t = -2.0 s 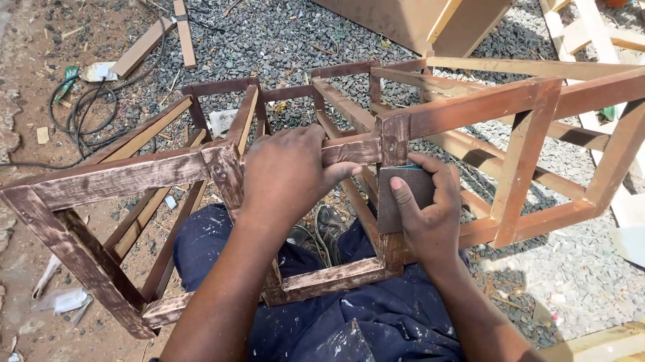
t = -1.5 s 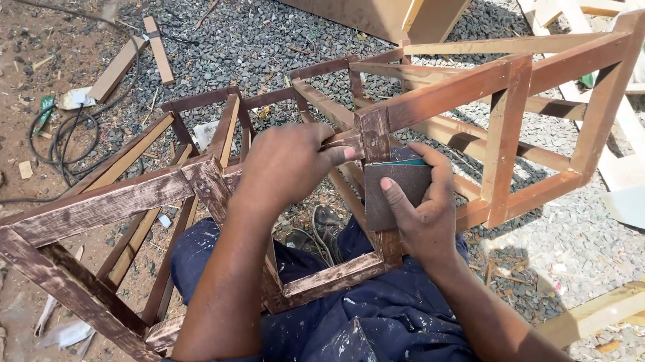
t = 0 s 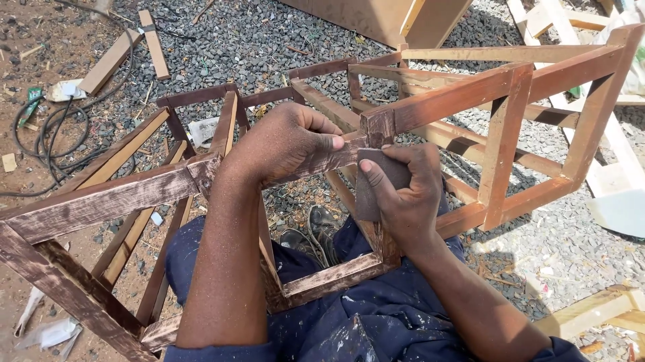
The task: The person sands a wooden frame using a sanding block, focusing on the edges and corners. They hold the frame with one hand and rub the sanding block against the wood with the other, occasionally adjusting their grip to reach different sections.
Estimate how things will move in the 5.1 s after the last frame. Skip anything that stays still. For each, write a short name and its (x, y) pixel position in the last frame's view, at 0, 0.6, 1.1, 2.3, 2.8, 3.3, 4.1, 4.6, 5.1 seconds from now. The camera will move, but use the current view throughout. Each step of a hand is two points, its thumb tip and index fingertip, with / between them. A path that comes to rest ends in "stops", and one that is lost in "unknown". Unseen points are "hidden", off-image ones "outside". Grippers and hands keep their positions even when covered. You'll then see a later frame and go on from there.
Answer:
brown wooden frame: (338, 159) (337, 158) (336, 159) (337, 161) (337, 161) (341, 158) (338, 160) (333, 154) (323, 163)
dark sanding block: (381, 181) (390, 177) (382, 182) (376, 193) (370, 190) (388, 180) (378, 186) (351, 188) (371, 183)
left hand: (332, 147)/(340, 146) (333, 147)/(338, 146) (334, 148)/(339, 147) (338, 152)/(336, 151) (339, 151)/(335, 150) (343, 150)/(335, 152) (343, 151)/(338, 149) (333, 128)/(333, 147) (324, 119)/(328, 143)
right hand: (365, 161)/(385, 151) (376, 156)/(398, 146) (368, 160)/(386, 151) (362, 172)/(378, 163) (355, 172)/(372, 159) (371, 163)/(392, 150) (363, 165)/(383, 156) (334, 167)/(351, 159) (356, 161)/(374, 152)

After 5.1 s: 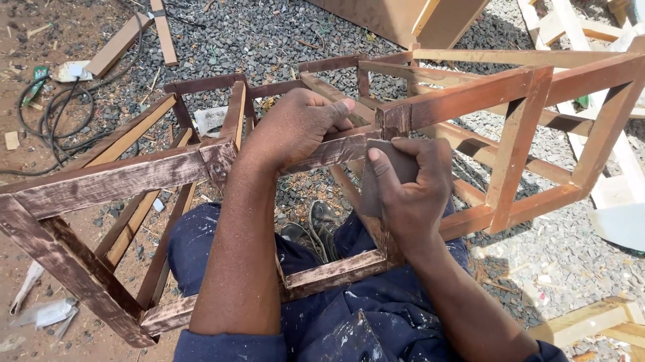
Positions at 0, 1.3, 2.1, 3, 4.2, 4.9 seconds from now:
brown wooden frame: (341, 151) (330, 152) (345, 149) (364, 149) (354, 150) (364, 141)
dark sanding block: (388, 174) (361, 166) (400, 155) (406, 163) (334, 188) (336, 175)
left hand: (345, 107)/(347, 131) (337, 105)/(344, 133) (352, 113)/(345, 135) (363, 134)/(355, 134) (365, 136)/(314, 144) (368, 151)/(335, 154)
right hand: (374, 151)/(393, 143) (350, 139)/(368, 135) (392, 124)/(410, 120) (391, 140)/(413, 130) (377, 184)/(356, 174) (360, 167)/(354, 160)

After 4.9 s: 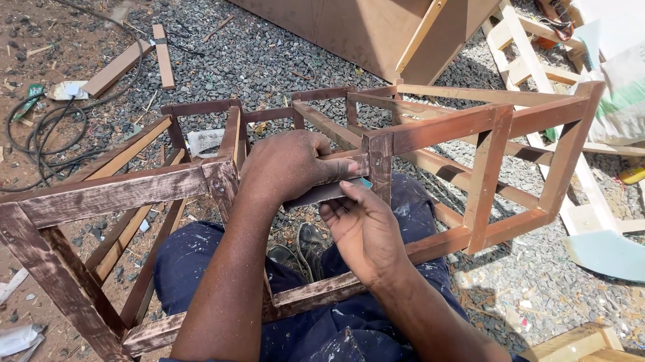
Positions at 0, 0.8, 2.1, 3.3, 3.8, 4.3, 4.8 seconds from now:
dark sanding block: (324, 193) (323, 190) (328, 200) (325, 193) (322, 193) (321, 201) (317, 210)
right hand: (347, 186)/(341, 180) (341, 186)/(335, 174) (347, 198)/(342, 187) (338, 189)/(334, 179) (328, 189)/(322, 179) (332, 197)/(330, 190) (335, 215)/(323, 201)

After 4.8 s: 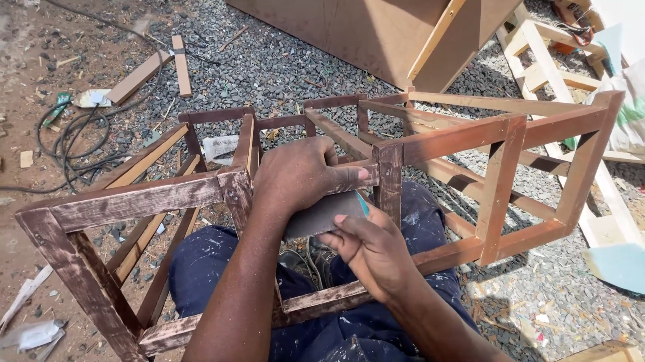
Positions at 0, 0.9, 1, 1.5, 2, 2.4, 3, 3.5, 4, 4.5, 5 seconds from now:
brown wooden frame: (358, 175) (292, 191) (292, 191) (292, 191) (269, 189) (267, 184) (270, 175) (275, 181) (280, 186) stops
dark sanding block: (324, 215) (370, 232) (375, 232) (308, 256) (288, 209) (309, 217) (300, 215) (293, 213) (283, 212) (279, 214) (311, 207)
left hand: (365, 177)/(324, 180) (290, 221)/(295, 206) (258, 227)/(265, 203) (287, 287)/(298, 243) (274, 208)/(261, 196) (296, 207)/(288, 192) (281, 193)/(272, 183) (332, 227)/(290, 183) (287, 216)/(255, 198) (275, 220)/(241, 204) (316, 225)/(288, 194)
right hand: (342, 221)/(330, 207) (387, 246)/(386, 233) (397, 244)/(397, 227) (328, 239)/(325, 227) (258, 161)/(299, 187) (264, 166)/(282, 140) (272, 163)/(288, 157) (275, 162)/(290, 165) (273, 162)/(281, 150) (247, 162)/(272, 164) (254, 150)/(272, 141)

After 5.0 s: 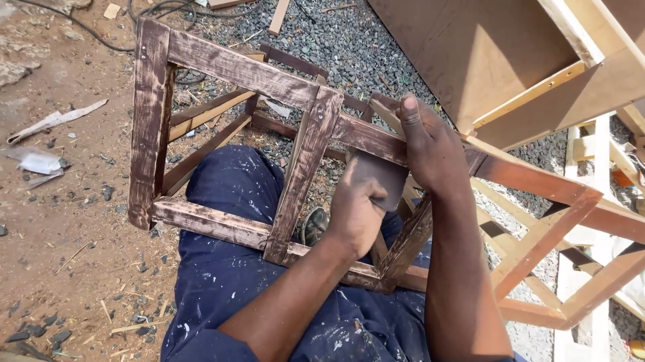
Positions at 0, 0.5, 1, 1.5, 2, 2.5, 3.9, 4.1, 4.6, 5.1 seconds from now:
brown wooden frame: (375, 140) (375, 144) (375, 143) (376, 145) (386, 152) (386, 152) (410, 150) (409, 149) (409, 149) (414, 151)
dark sanding block: (379, 179) (366, 172) (368, 168) (381, 175) (374, 207) (443, 226) (384, 175) (383, 172) (395, 176) (399, 176)
left hand: (379, 196)/(360, 158) (367, 185)/(356, 159) (378, 153)/(337, 140) (383, 174)/(355, 148) (363, 198)/(374, 184) (402, 181)/(416, 136) (413, 144)/(385, 136) (405, 142)/(377, 134) (414, 142)/(381, 138) (407, 143)/(373, 138)
right hand: (402, 89)/(394, 98) (409, 95)/(417, 87) (401, 101)/(400, 100) (424, 99)/(411, 97) (385, 235)/(383, 180) (444, 230)/(450, 216) (399, 183)/(401, 183) (397, 182)/(400, 184) (409, 184)/(410, 176) (408, 187)/(410, 181)

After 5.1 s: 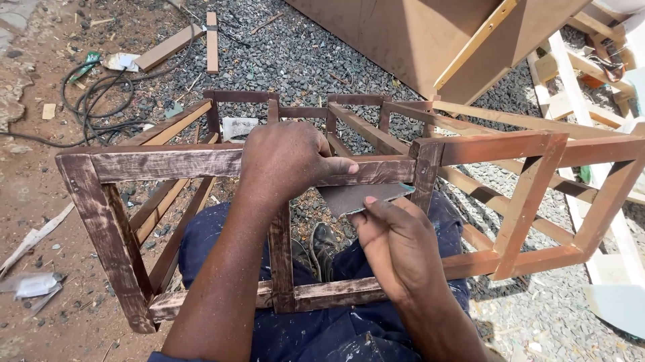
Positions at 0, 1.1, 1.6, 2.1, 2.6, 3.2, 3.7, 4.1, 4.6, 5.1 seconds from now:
brown wooden frame: (365, 171) (362, 173) (367, 172) (370, 176) (378, 176) (363, 174) (329, 179) (331, 180) (335, 181) (336, 179)
dark sanding block: (361, 198) (363, 196) (345, 198) (403, 240) (429, 244) (453, 193) (332, 183) (309, 178) (308, 181) hidden
left hand: (355, 167)/(324, 171) (362, 165)/(328, 170) (354, 167)/(324, 168) (349, 178)/(354, 157) (384, 182)/(382, 159) (315, 144)/(307, 152) (295, 124)/(266, 149) (300, 130)/(270, 155) stops
right hand: (373, 205)/(373, 199) (363, 193)/(388, 199) (354, 196)/(364, 191) (425, 261)/(407, 233) (452, 257)/(436, 226) (459, 223)/(472, 185) (346, 201)/(323, 167) (302, 193)/(300, 160) (309, 187)/(301, 163) (301, 187)/(300, 169)

